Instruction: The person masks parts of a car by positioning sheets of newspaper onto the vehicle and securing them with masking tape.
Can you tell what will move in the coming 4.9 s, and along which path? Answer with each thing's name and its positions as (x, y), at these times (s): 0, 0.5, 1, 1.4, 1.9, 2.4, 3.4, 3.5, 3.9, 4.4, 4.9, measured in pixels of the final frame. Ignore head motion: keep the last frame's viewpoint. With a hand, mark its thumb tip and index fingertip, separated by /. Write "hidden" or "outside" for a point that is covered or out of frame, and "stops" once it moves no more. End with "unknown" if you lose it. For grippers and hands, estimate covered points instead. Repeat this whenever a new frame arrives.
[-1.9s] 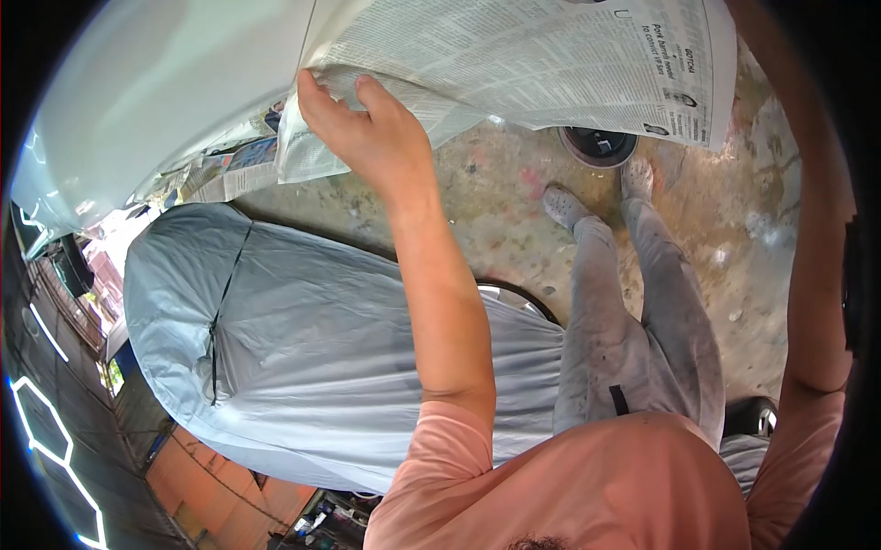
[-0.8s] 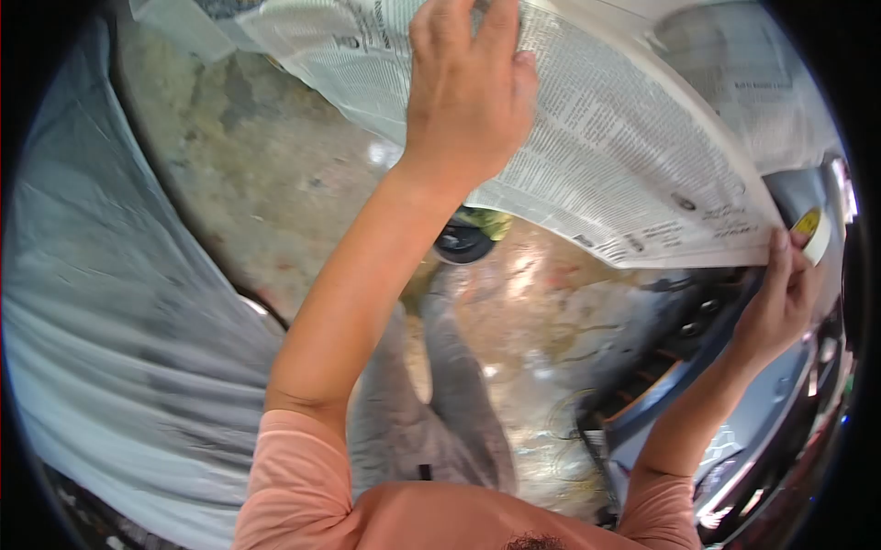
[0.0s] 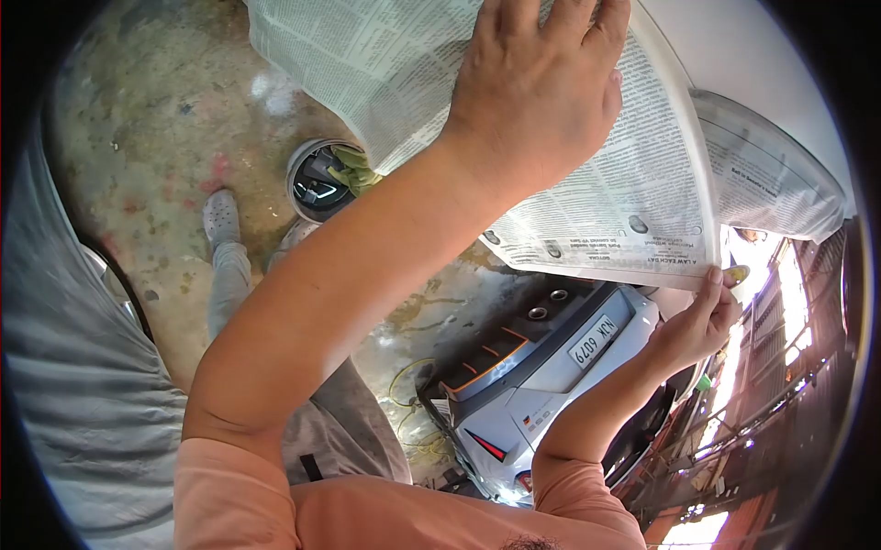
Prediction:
newspaper sheet with small portraits: (440, 96) (437, 102) (449, 114) (456, 122) (472, 132) (476, 134) (582, 173) (582, 175) (583, 172) (589, 172) (590, 179)
left hand: (610, 58)/outside (603, 61)/outside (616, 76)/(626, 8) (615, 79)/(623, 6) (640, 107)/(644, 29) (647, 116)/(656, 53) (578, 78)/(652, 68) (578, 79)/(653, 69) (590, 86)/(661, 77) (598, 96)/(672, 90) (610, 113)/(681, 92)
right hand: (717, 271)/(702, 276) (719, 275)/(701, 278) (718, 268)/(703, 270) (721, 282)/(707, 282) (722, 278)/(707, 287) (715, 279)/(703, 291) (671, 290)/(676, 299) (669, 291)/(674, 302) (665, 289)/(671, 303) (666, 282)/(673, 301) (677, 271)/(684, 295)

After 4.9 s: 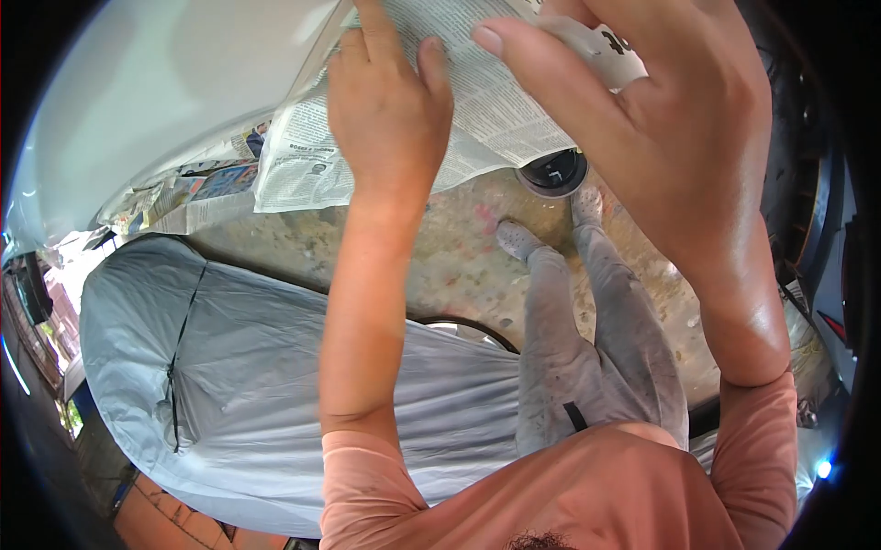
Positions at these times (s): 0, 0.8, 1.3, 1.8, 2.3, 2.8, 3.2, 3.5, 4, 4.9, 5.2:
newspaper sheet with small portraits: (475, 103) (422, 102) (425, 100) (399, 101) (398, 104) (417, 107) (412, 103) (429, 91) (438, 102) (444, 103) (441, 97)
roll of masking tape: hidden hidden hidden (687, 261) (380, 237) (319, 189) (408, 128) (395, 103) (395, 90) (306, 175) (295, 189)
left hand: (423, 53)/outside outside outside (480, 60)/(415, 45) (309, 261)/(306, 230) (274, 151)/(276, 119) (313, 220)/(316, 185) (327, 286)/(331, 263) (314, 292)/(315, 271) (308, 308)/(310, 293) (285, 254)/(294, 237)

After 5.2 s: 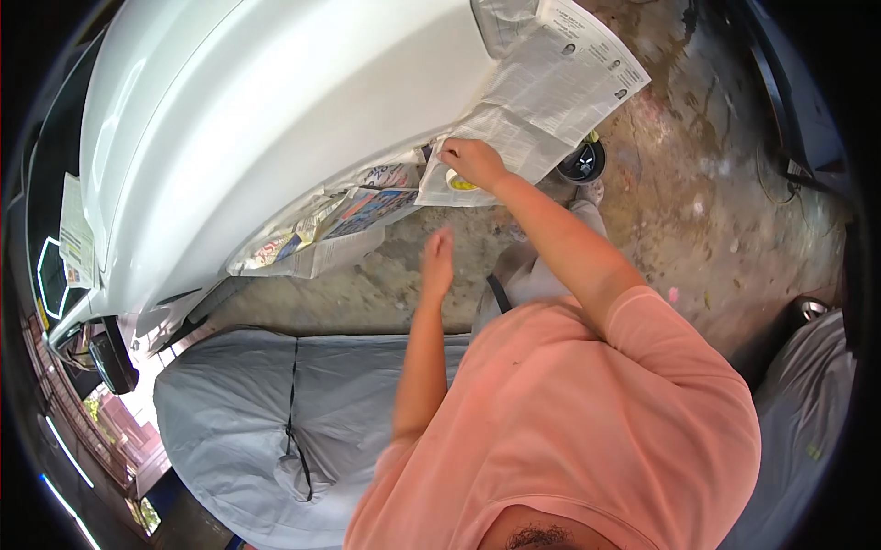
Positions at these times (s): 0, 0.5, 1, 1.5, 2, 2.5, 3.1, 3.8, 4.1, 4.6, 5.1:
newspaper sheet with small portraits: (523, 117) (530, 122) (528, 115) (528, 115) (528, 115) (528, 115) (528, 115) (528, 115) (542, 115) (503, 132) (514, 114)
roll of masking tape: (461, 180) (460, 163) (510, 175) (652, 198) (720, 184) (758, 131) (746, 123) (744, 167) (739, 209) (727, 224) (637, 119)
left hand: (448, 238)/(447, 229) (424, 174)/(422, 152) (463, 203)/(456, 186) (625, 218)/(626, 201) (698, 193)/(696, 186) (746, 131)/(740, 127) (735, 130)/(727, 125) (658, 59)/(650, 52) (626, 53)/(623, 49) (558, 26)/(555, 23) (579, 33)/(578, 25)
right hand: (442, 154)/(445, 156) (456, 156)/(436, 144) (504, 165)/(500, 150) (645, 245)/(639, 211) (707, 219)/(707, 186) (748, 158)/(745, 128) (748, 147)/(743, 125) (739, 172)/(737, 163) (732, 210)/(733, 200) (721, 226)/(721, 218) (631, 95)/(622, 94)

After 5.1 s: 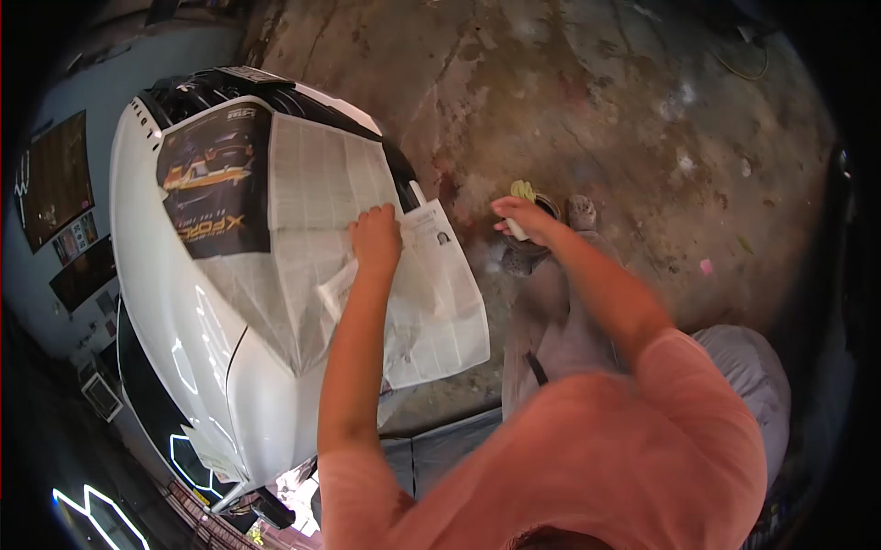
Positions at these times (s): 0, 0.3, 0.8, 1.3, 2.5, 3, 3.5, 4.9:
newspaper sheet with small portraits: (416, 302) (422, 303) (427, 307) (434, 296) (411, 334) stops
roll of masking tape: (516, 227) hidden hidden hidden (471, 468) (500, 467) (499, 468) (262, 327)
left hand: (394, 225)/(388, 218) (397, 225)/(392, 218) (402, 216)/(395, 197) (410, 194)/(395, 178) (471, 481)/(466, 476) (493, 474)/(490, 469) (497, 473)/(497, 467) (287, 321)/(256, 328)
right hand: (494, 211)/(490, 207) (407, 212)/(402, 219) (426, 203)/(419, 202) (441, 206)/(436, 204) (492, 477)/(482, 463) (513, 477)/(503, 468) (515, 482)/(508, 472) (240, 318)/(216, 335)

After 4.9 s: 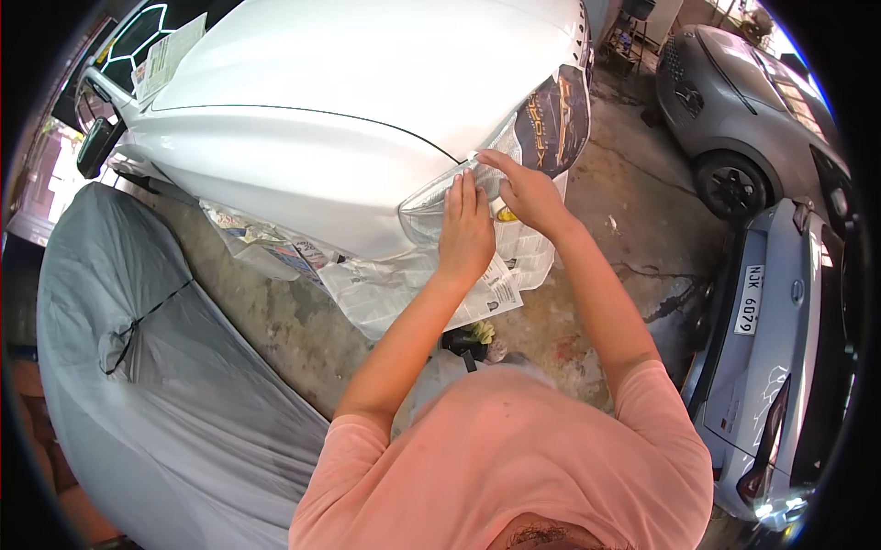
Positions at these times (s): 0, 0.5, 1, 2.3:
left hand: (488, 219)/(480, 188) (479, 215)/(477, 181) (477, 213)/(475, 182) (466, 213)/(465, 183)
right hand: (506, 185)/(487, 152) (500, 179)/(490, 160) (478, 167)/(486, 178) (474, 178)/(501, 183)

